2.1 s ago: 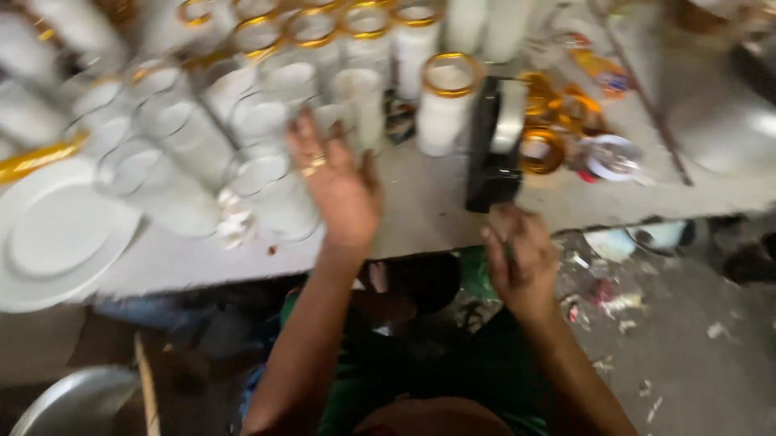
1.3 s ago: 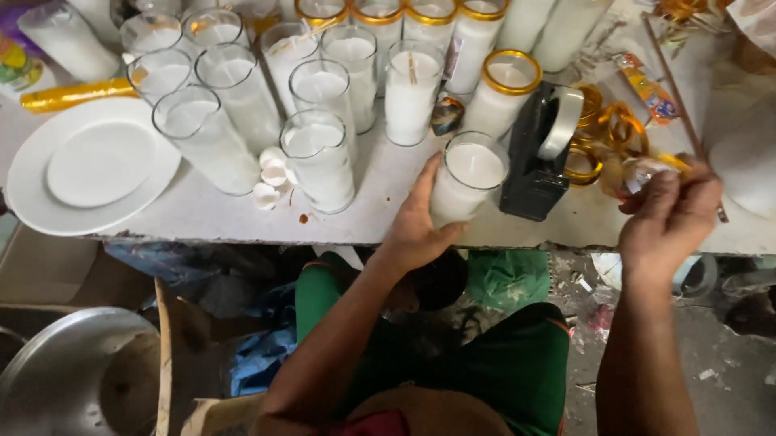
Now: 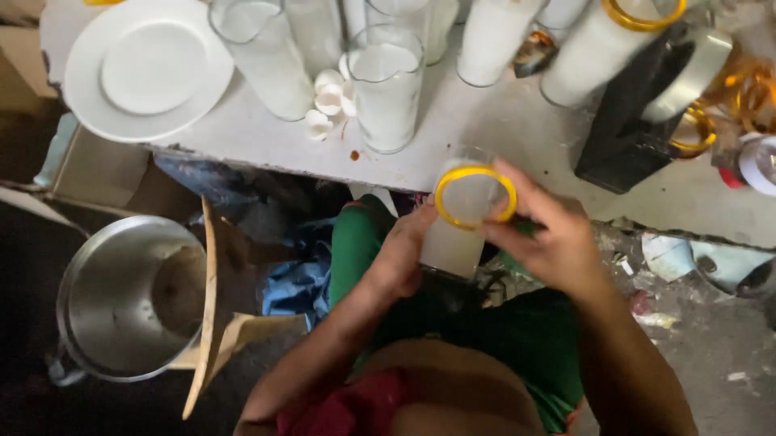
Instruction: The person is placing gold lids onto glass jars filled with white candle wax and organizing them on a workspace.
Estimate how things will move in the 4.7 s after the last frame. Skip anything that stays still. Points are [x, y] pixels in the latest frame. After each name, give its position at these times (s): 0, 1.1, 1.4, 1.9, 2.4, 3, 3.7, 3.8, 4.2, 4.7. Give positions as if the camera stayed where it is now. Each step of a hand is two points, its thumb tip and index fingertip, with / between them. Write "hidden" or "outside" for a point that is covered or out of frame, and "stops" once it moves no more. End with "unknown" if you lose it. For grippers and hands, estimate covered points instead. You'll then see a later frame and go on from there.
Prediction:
glass jar of white wax: [458, 224] [444, 213] [446, 217] [447, 217] [450, 224] [439, 169] [419, 208] [426, 200] [439, 214] [492, 197]
gold ring lid: [475, 197] [499, 158] [486, 170] [532, 149] [498, 160] [558, 166] [494, 167] [540, 147] [536, 155] [610, 146]
left hand: [437, 204]/[462, 214] [414, 195]/[465, 212] [419, 188]/[459, 198] [418, 192]/[452, 208] [429, 213]/[445, 215] [459, 226]/[426, 171] [449, 245]/[389, 185] [449, 246]/[389, 186] [459, 261]/[403, 194] [504, 234]/[480, 148]
right hand: [495, 221]/[513, 173] [483, 195]/[512, 172] [522, 148]/[576, 104] [524, 163]/[576, 119] [488, 205]/[506, 179] [539, 193]/[609, 150] [489, 198]/[544, 142] [516, 175]/[567, 135] [527, 176]/[577, 130] [629, 151]/[671, 106]

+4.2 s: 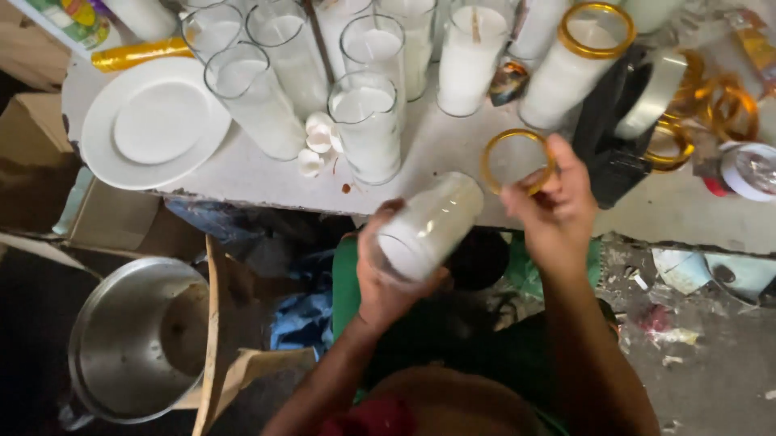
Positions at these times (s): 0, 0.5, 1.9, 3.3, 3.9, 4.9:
glass jar of white wax: [427, 226] [476, 207] [507, 146] [536, 148] stops
gold ring lid: [518, 162] [584, 150] [522, 127] [551, 125] stops
left hand: [446, 272]/[387, 210] [487, 242]/[456, 161] [548, 169]/[498, 100] [614, 166]/[636, 186] [627, 170]/[628, 181] [502, 144]/[500, 147]
right hand: [509, 183]/[553, 136] [601, 154]/[635, 109] [530, 89]/[523, 83] [670, 242]/[722, 237] [595, 319]/[627, 306] [657, 230]/[679, 214]

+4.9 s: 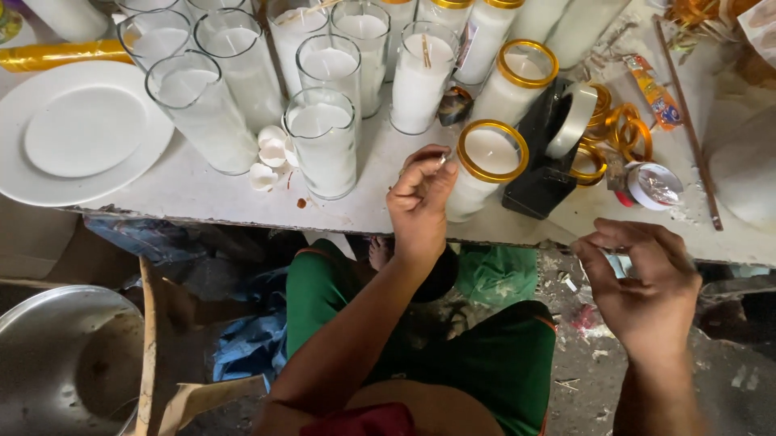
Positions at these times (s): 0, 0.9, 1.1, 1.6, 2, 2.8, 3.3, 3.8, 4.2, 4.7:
glass jar of white wax: [480, 171] [486, 168] [486, 167] [481, 180] [481, 193] [480, 198] [483, 190] [480, 183] stops
gold ring lid: [492, 151] [495, 148] [495, 147] [493, 159] [491, 177] [490, 179] [493, 168] [490, 165] [494, 160] [495, 160]
left hand: [451, 168]/[449, 169] [512, 177]/[490, 111] [512, 177]/[491, 112] [492, 197]/[505, 107] [510, 218]/[524, 126] [497, 230]/[536, 147] [467, 230]/[474, 117] [499, 218]/[476, 126] [515, 219]/[464, 129] [563, 231]/[564, 209]
right hand: [581, 243]/[598, 229] [573, 249]/[589, 236] [574, 248]/[592, 233] [537, 145]/[528, 145] [525, 188]/[526, 176] [515, 173]/[537, 155] [522, 175]/[531, 143] [496, 201]/[523, 146] [550, 187]/[583, 145] [592, 168]/[630, 157]

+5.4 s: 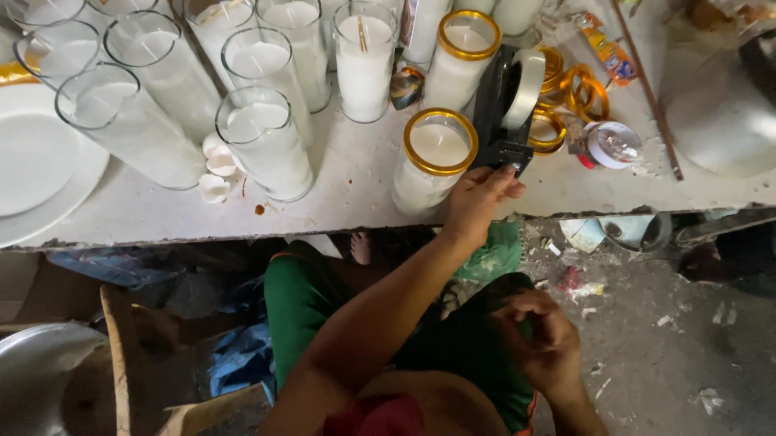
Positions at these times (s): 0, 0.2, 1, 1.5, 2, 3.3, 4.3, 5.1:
glass jar of white wax: [432, 162] [432, 162] [432, 162] [438, 157] [431, 166] [396, 197] [403, 169] [401, 159]
gold ring lid: [440, 140] [440, 140] [440, 140] [444, 140] [435, 150] [401, 177] [410, 152] [406, 143]
left hand: [510, 169]/[514, 179] [514, 198]/[524, 198] [396, 138]/[390, 145] [474, 184]/[410, 108] [446, 200]/[421, 113] [416, 248]/[434, 87] [416, 178]/[383, 116] [428, 184]/[371, 113]
right hand: [502, 322]/[518, 309] [535, 310]/[552, 291] [516, 235]/[527, 219] [486, 272]/[500, 252] [480, 154]/[480, 135] [431, 197]/[448, 88] [451, 160]/[445, 118] [423, 165]/[436, 118]

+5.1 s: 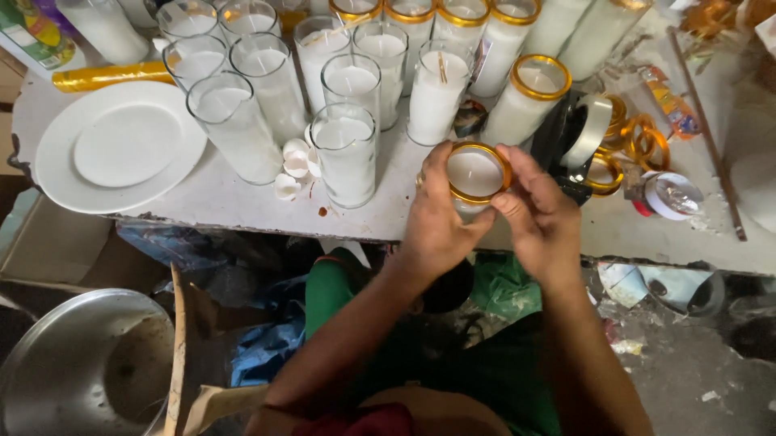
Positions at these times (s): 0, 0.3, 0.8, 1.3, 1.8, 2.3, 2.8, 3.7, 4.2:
glass jar of white wax: [473, 185] [485, 193] [490, 186] [493, 185] [496, 184] [500, 135] stops
gold ring lid: [477, 172] [491, 176] [497, 173] [497, 171] [501, 170] [506, 116] [513, 108] stops
glass jar of white wax: [436, 93] [436, 93] [436, 93] [436, 93] [436, 93] [436, 93] [425, 115] [436, 160] [438, 163]
thin wooden wick sticks: [443, 68] [443, 68] [443, 68] [443, 68] [443, 68] [443, 68] [434, 81] hidden hidden
left hand: [491, 212]/[449, 141] [503, 224]/[453, 139] [517, 208]/[467, 138] [519, 219]/[472, 140] [516, 214]/[469, 146] [485, 182]/[454, 148] [484, 176]/[465, 159] [452, 196]/[407, 154] [455, 203]/[408, 154]
right hand: [491, 193]/[509, 152] [543, 164]/[529, 154] [515, 161]/[509, 149] [535, 177]/[524, 158] [488, 210]/[513, 161] [442, 167]/[465, 126] [426, 113]/[424, 85] [685, 112]/[699, 79] [601, 183]/[598, 179]

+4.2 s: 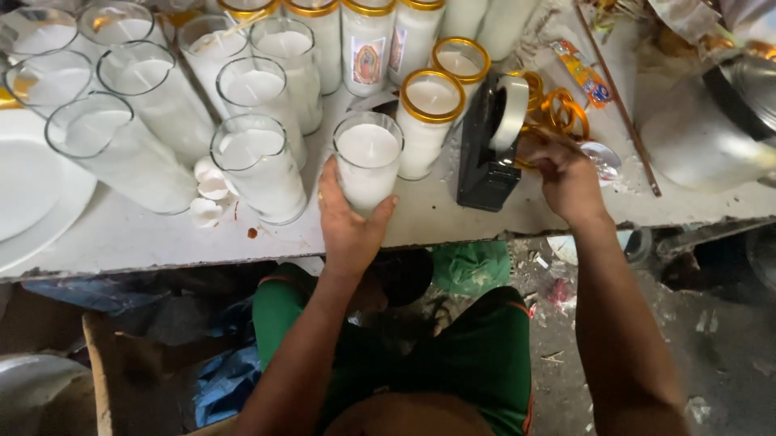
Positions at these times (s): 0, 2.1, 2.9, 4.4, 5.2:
glass jar of white wax: [367, 161] [331, 261] [330, 268] [346, 261] [348, 250]
gold ring lid: [529, 147] [384, 186] [360, 232] [394, 185] [356, 280]
left hand: [392, 201]/[332, 156] [309, 250]/[350, 255] [300, 251]/[337, 250] [313, 233]/[341, 233] [321, 236]/[352, 250]
right hand: [532, 158]/[528, 155] [396, 233]/[380, 222] [386, 253]/[360, 247] [409, 219]/[386, 212] [396, 299]/[362, 299]

